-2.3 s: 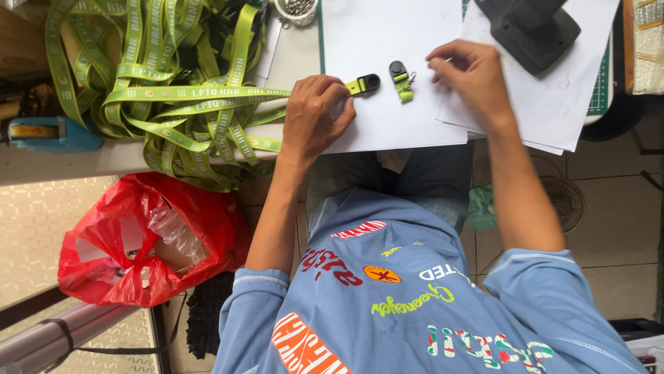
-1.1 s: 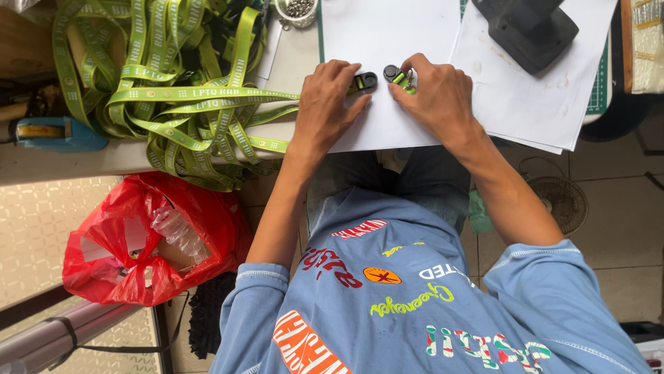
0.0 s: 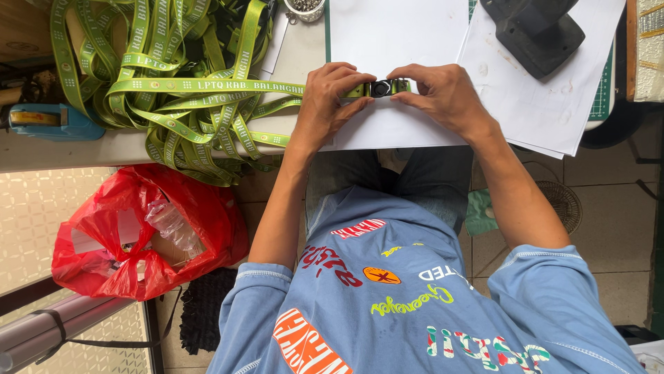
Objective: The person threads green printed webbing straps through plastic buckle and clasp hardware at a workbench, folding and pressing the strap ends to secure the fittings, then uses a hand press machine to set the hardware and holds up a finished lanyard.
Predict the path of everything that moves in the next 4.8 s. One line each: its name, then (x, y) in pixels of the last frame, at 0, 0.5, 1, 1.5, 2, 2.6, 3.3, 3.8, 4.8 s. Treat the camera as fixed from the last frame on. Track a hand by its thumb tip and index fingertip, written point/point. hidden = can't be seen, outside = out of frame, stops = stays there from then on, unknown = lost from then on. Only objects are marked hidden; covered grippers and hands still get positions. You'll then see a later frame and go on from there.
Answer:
left hand: (371, 101)/(373, 78) (371, 95)/(371, 73) (371, 97)/(369, 73) (370, 96)/(369, 72) (378, 70)/(377, 57) (379, 100)/(387, 74) (382, 102)/(391, 74) (379, 98)/(386, 68) (376, 94)/(380, 90)
right hand: (394, 99)/(391, 77) (399, 95)/(399, 68) (411, 90)/(410, 69) (430, 70)/(424, 58) (428, 63)/(424, 70) (416, 71)/(410, 67) (403, 81)/(406, 81) (405, 72)/(410, 72) (392, 95)/(392, 83)

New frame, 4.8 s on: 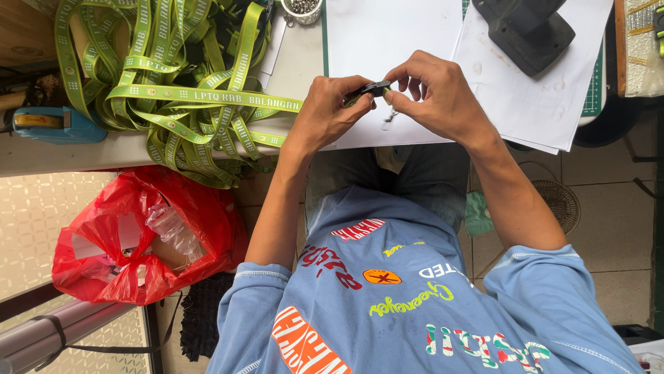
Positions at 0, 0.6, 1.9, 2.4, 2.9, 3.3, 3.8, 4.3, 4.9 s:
short green strap with black buckle and metal clasp: (383, 90) (390, 90) (396, 120) (399, 122) (403, 118) (408, 113) (423, 120) (422, 130) (427, 137)
left hand: (374, 94)/(377, 91) (373, 98)/(380, 79) (387, 118)/(378, 115) (389, 119)/(379, 119) (393, 117)/(388, 110) (384, 114)/(380, 85) (397, 115)/(406, 121) (407, 126)/(412, 126) (403, 126)/(415, 132)
right hand: (388, 95)/(389, 84) (384, 94)/(391, 84) (400, 129)/(407, 121) (403, 128)/(410, 121) (412, 127)/(419, 120) (413, 122)/(423, 114) (432, 126)/(427, 120) (491, 103)/(440, 94) (436, 134)/(436, 132)

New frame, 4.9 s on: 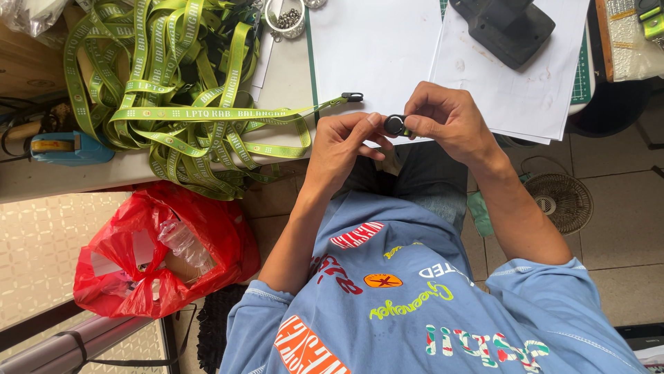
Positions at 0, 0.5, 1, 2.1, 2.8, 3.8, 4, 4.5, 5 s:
short green strap with black buckle and metal clasp: (400, 127) (396, 124) (400, 120) (390, 112) (392, 109) (391, 109) (392, 110) (405, 94) (406, 65)
left hand: (375, 118)/(390, 123) (385, 124)/(389, 121) (380, 119)/(385, 116) (370, 113)/(374, 106) (368, 114)/(372, 103) (369, 116)/(371, 105) (371, 115)/(373, 107) (316, 97)/(317, 90) (334, 89)/(326, 75)
right hand: (409, 123)/(409, 121) (404, 122)/(406, 118) (409, 106)/(403, 114) (402, 115)/(395, 102) (403, 118)/(399, 97) (400, 117)/(397, 97) (401, 117)/(397, 97) (414, 104)/(412, 86) (407, 73)/(403, 54)

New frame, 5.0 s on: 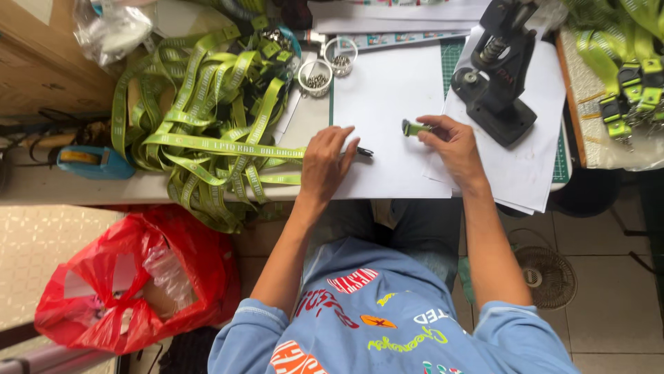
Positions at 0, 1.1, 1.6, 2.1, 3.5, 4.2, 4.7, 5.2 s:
short green strap with black buckle and metal clasp: (417, 129) (415, 128) (417, 129) (415, 127) (416, 127) (382, 103) (388, 94) (387, 94)
left hand: (355, 140)/(349, 127) (346, 131)/(343, 123) (348, 131)/(344, 123) (347, 131)/(344, 122) (349, 129)/(346, 122) (348, 151)/(341, 133) (351, 156)/(345, 136) (352, 156)/(345, 138)
right hand: (418, 135)/(416, 120) (416, 134)/(416, 121) (418, 134)/(417, 121) (418, 133)/(419, 119) (419, 134)/(420, 120) (391, 106)/(389, 89) (398, 76)/(399, 74) (401, 83)/(401, 78)

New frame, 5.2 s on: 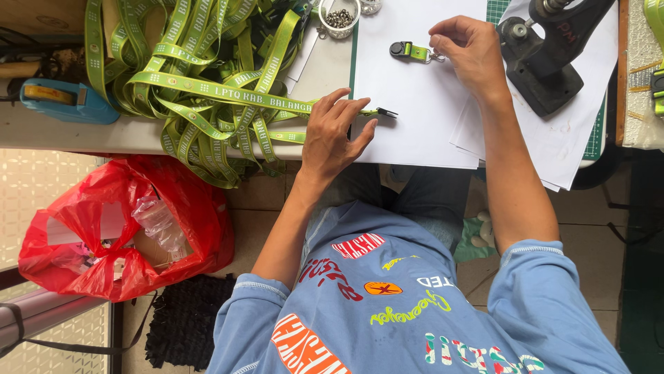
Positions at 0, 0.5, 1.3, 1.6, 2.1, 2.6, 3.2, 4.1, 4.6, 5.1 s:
short green strap with black buckle and metal clasp: (416, 52) (412, 51) (407, 51) (407, 51) (405, 68) (415, 105) (423, 143) (418, 188) (426, 184) (431, 182)
left hand: (372, 123)/(366, 101) (372, 121)/(365, 100) (371, 122)/(363, 101) (370, 120)/(363, 98) (391, 91)/(391, 61) (414, 112)/(410, 99) (422, 148)/(418, 141) (416, 190)/(417, 183) (423, 186)/(424, 179) (428, 182)/(429, 178)
right hand: (432, 38)/(432, 32) (427, 51)/(424, 43) (390, 36)/(389, 29) (421, 38)/(420, 28) (415, 72)/(418, 65) (426, 111)/(424, 98) (428, 150)/(422, 143) (423, 187)/(416, 185) (433, 181)/(421, 179) (433, 178)/(423, 179)

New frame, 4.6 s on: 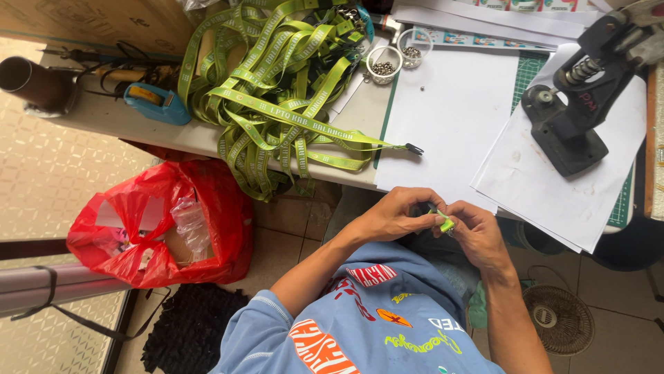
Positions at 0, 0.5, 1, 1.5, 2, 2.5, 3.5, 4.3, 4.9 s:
short green strap with black buckle and metal clasp: (443, 220) (448, 219) (418, 201) (400, 201) (391, 188) (403, 209) (434, 232) (433, 243) (434, 250)
left hand: (439, 220)/(442, 215) (444, 217)/(447, 215) (419, 202)/(419, 198) (398, 201)/(393, 198) (391, 189)/(391, 185) (396, 208)/(398, 203) (423, 231)/(422, 228) (421, 234)/(428, 237) (424, 248)/(426, 245)
right hand: (451, 221)/(440, 217) (452, 218)/(442, 218) (459, 167)/(461, 165) (416, 80)/(410, 72) (404, 81)/(404, 70) (415, 223)/(416, 206) (437, 237)/(442, 234) (440, 249)/(444, 242) (434, 252)/(439, 247)

